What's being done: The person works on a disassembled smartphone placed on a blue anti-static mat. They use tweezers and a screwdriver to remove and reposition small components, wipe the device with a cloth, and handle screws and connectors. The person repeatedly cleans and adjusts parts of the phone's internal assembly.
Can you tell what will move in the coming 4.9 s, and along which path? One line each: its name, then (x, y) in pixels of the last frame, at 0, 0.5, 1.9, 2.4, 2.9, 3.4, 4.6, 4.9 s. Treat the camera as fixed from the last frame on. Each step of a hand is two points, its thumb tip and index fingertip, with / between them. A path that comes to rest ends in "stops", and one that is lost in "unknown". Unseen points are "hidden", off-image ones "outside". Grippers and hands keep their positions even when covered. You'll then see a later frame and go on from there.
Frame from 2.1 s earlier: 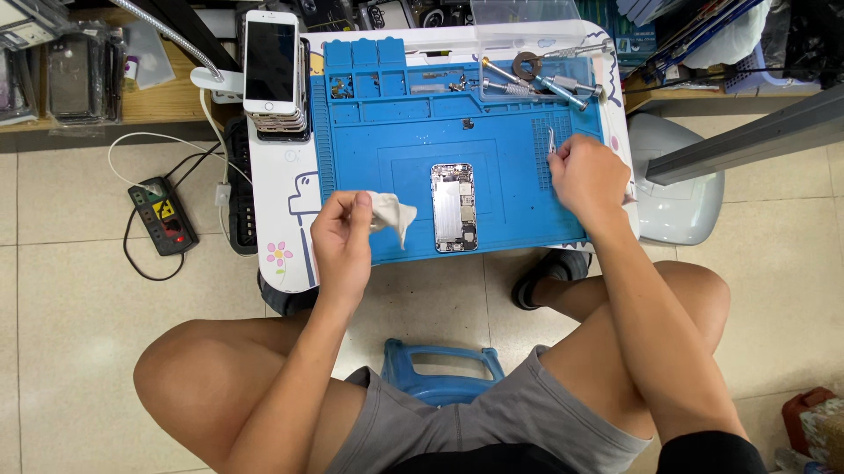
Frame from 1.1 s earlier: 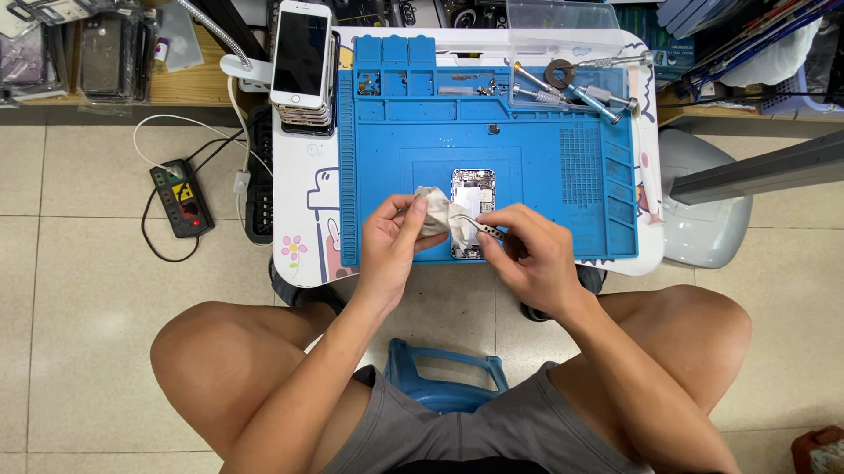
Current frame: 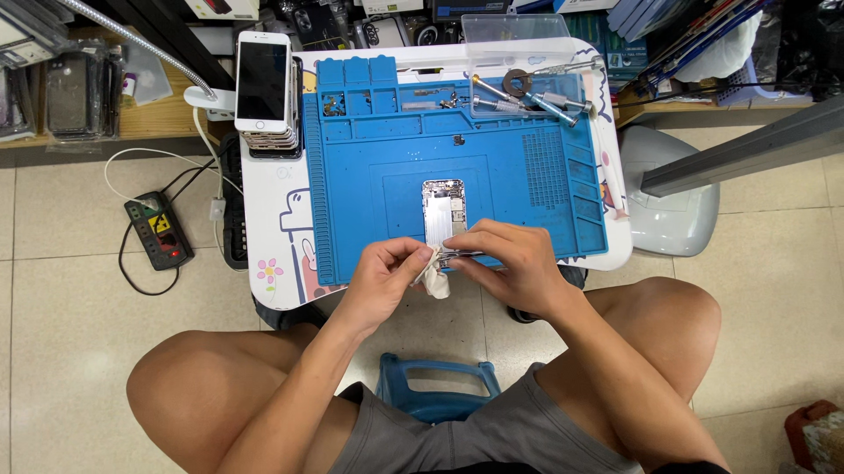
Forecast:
crumpled white cloth: (434, 273) (412, 262) (443, 275) (433, 308) (417, 269) (446, 304) (376, 253) (381, 212)
curved metal tweezers: (462, 253) (505, 239) (469, 264) (452, 277) (436, 262) (469, 272) (530, 212) (517, 219)
left hand: (434, 248)/(439, 257) (399, 237)/(410, 246) (436, 261)/(429, 267) (435, 270)/(443, 303) (403, 235)/(405, 277) (442, 269)/(428, 309) (347, 227)/(380, 260) (368, 210)/(376, 213)
right hand: (453, 250)/(446, 249) (499, 242)/(492, 234) (454, 263)/(446, 269) (453, 276)/(454, 276) (467, 261)/(445, 251) (483, 268)/(476, 261) (533, 209)/(516, 221) (516, 216)/(500, 215)

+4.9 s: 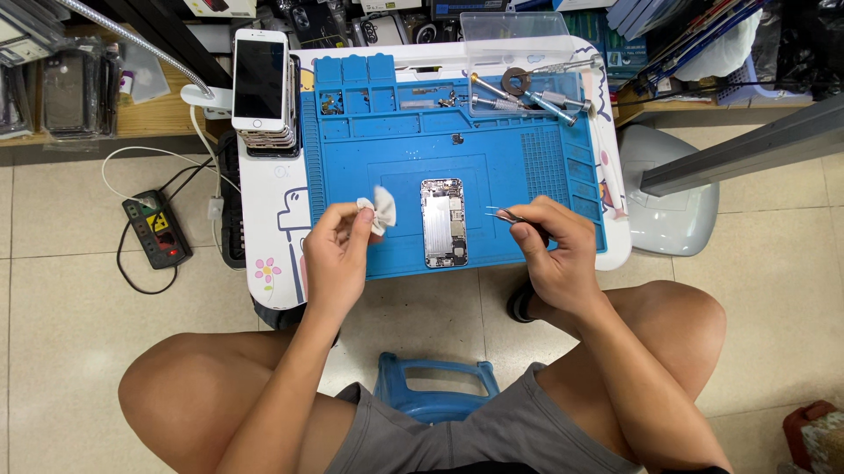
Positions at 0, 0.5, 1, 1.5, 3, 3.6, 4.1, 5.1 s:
crumpled white cloth: (378, 211) (312, 196) (300, 192) (293, 200) stops
curved metal tweezers: (516, 219) (563, 171) (536, 168) (527, 169) (536, 178) stops
blue precision screwdriver: (549, 107) (549, 107) (549, 107) (549, 107) (553, 86) (530, 132) (523, 143) (632, 80)
left hand: (365, 209)/(373, 211) (306, 187)/(303, 193) (306, 191)/(293, 189) (447, 215)/(443, 201) (467, 224)/(447, 178) (467, 228)/(452, 184) (464, 220)/(450, 187) (441, 149)/(435, 140)
right hand: (514, 216)/(499, 215) (558, 173)/(557, 166) (540, 177)/(539, 154) (530, 176)/(532, 161) (567, 98)/(569, 90) (537, 125)/(541, 119) (510, 145)/(511, 149) (625, 64)/(597, 79)

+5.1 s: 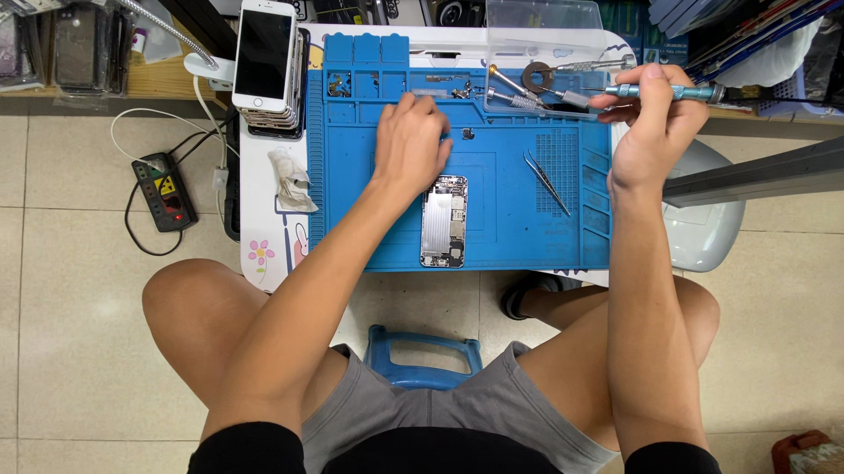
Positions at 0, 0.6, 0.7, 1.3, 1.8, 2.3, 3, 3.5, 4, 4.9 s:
blue precision screwdriver: (655, 92) (639, 91) (640, 91) (632, 93) (597, 101) (524, 169) (513, 192) (512, 191) (513, 186) (477, 167)
left hand: (447, 142)/(442, 132) (442, 135)/(437, 137) (438, 134)/(434, 134) (436, 138)/(437, 128) (415, 111)/(422, 117) (435, 176)/(449, 177) (436, 183)/(445, 187) (436, 185)/(445, 189) (421, 174)/(435, 175) (470, 233)/(448, 191)
right hand: (651, 73)/(618, 86) (631, 70)/(602, 87) (630, 71)/(602, 87) (619, 73)/(595, 89) (580, 79)/(561, 93) (492, 158)/(497, 161) (472, 187)/(483, 188) (470, 186)/(480, 189) (475, 180)/(483, 183) (458, 162)/(466, 170)

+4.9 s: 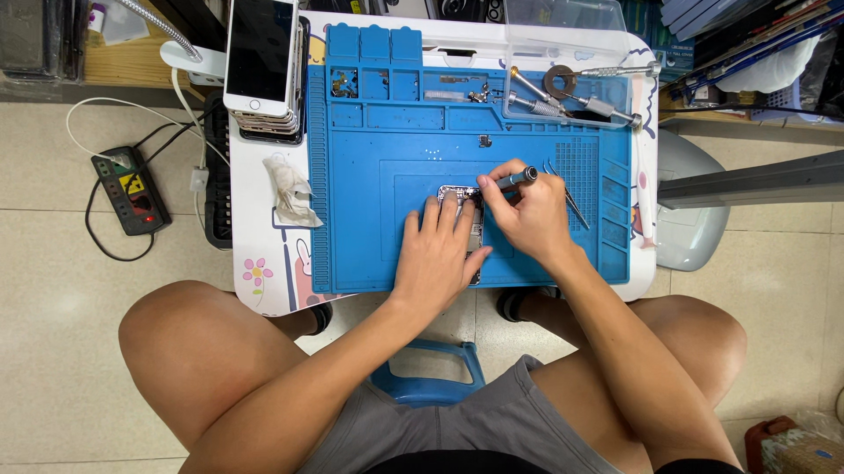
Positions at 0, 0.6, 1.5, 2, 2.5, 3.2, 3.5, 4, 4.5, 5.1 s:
blue precision screwdriver: (504, 183) (499, 184) (492, 185) (490, 174) (485, 183) (480, 186) stops
right hand: (483, 177)/(490, 186) (479, 180)/(486, 188) (473, 185)/(480, 189) (475, 185)/(479, 145) (483, 178)/(482, 179) (483, 174)/(490, 173) (487, 175)/(489, 173) stops

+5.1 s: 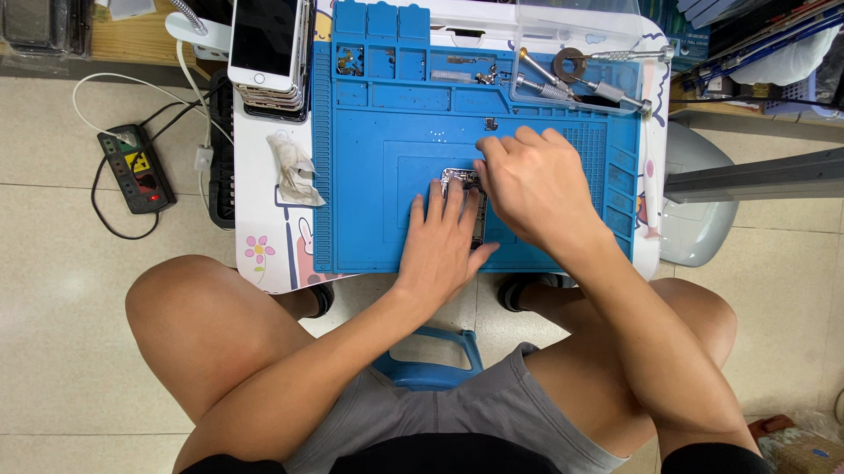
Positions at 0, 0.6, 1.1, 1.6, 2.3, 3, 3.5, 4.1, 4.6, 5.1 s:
blue precision screwdriver: (481, 167) (487, 168) hidden hidden (510, 170) (547, 160) (552, 150) (518, 165) (504, 162) (497, 153)
left hand: (498, 246)/(472, 193) (500, 246)/(473, 193) (500, 244)/(473, 193) (499, 245)/(473, 194) (496, 234)/(472, 187) (498, 225)/(474, 183) (497, 221)/(476, 179) (490, 223)/(475, 179) stops
right hand: (484, 159)/(493, 161) (492, 164)/(487, 148) (494, 164)/(486, 143) (495, 163)/(488, 144) (495, 164)/(497, 152) (531, 148)/(542, 149) (528, 136)/(524, 153) (494, 157)/(496, 168) (486, 156)/(490, 166) (482, 157)/(485, 165)

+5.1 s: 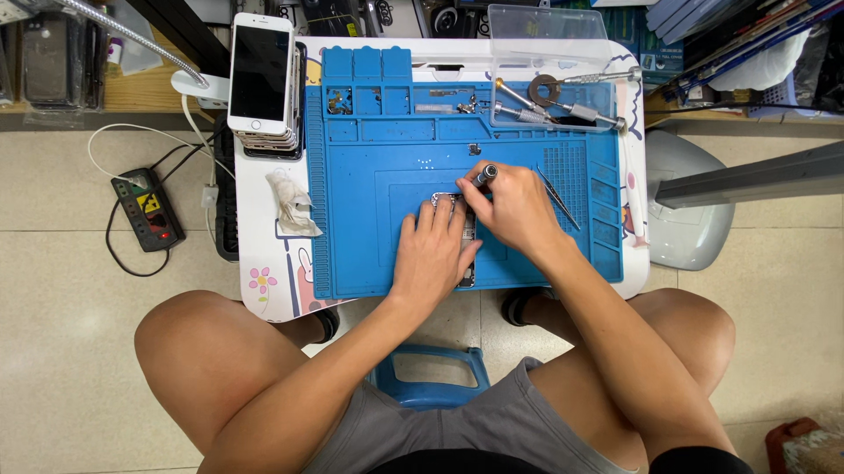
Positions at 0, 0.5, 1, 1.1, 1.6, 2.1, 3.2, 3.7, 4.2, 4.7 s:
blue precision screwdriver: (480, 179) (527, 162) (609, 90) (611, 93) (602, 98) (590, 102) stops
left hand: (482, 245)/(461, 207) (481, 245)/(461, 209) (480, 242)/(461, 205) (481, 244)/(461, 204) (476, 255)/(459, 214) (466, 259)/(456, 216) (461, 281)/(470, 244) (461, 279)/(470, 244) (458, 262)/(468, 245) (465, 258)/(466, 248)
right hand: (466, 183)/(470, 190) (513, 153)/(505, 162) (608, 87)/(610, 83) (610, 90)/(611, 86) (603, 107)/(603, 92) (609, 106)/(596, 91) (517, 243)/(510, 247) (481, 264)/(480, 267) (476, 262)/(481, 272) (479, 263)/(479, 275)

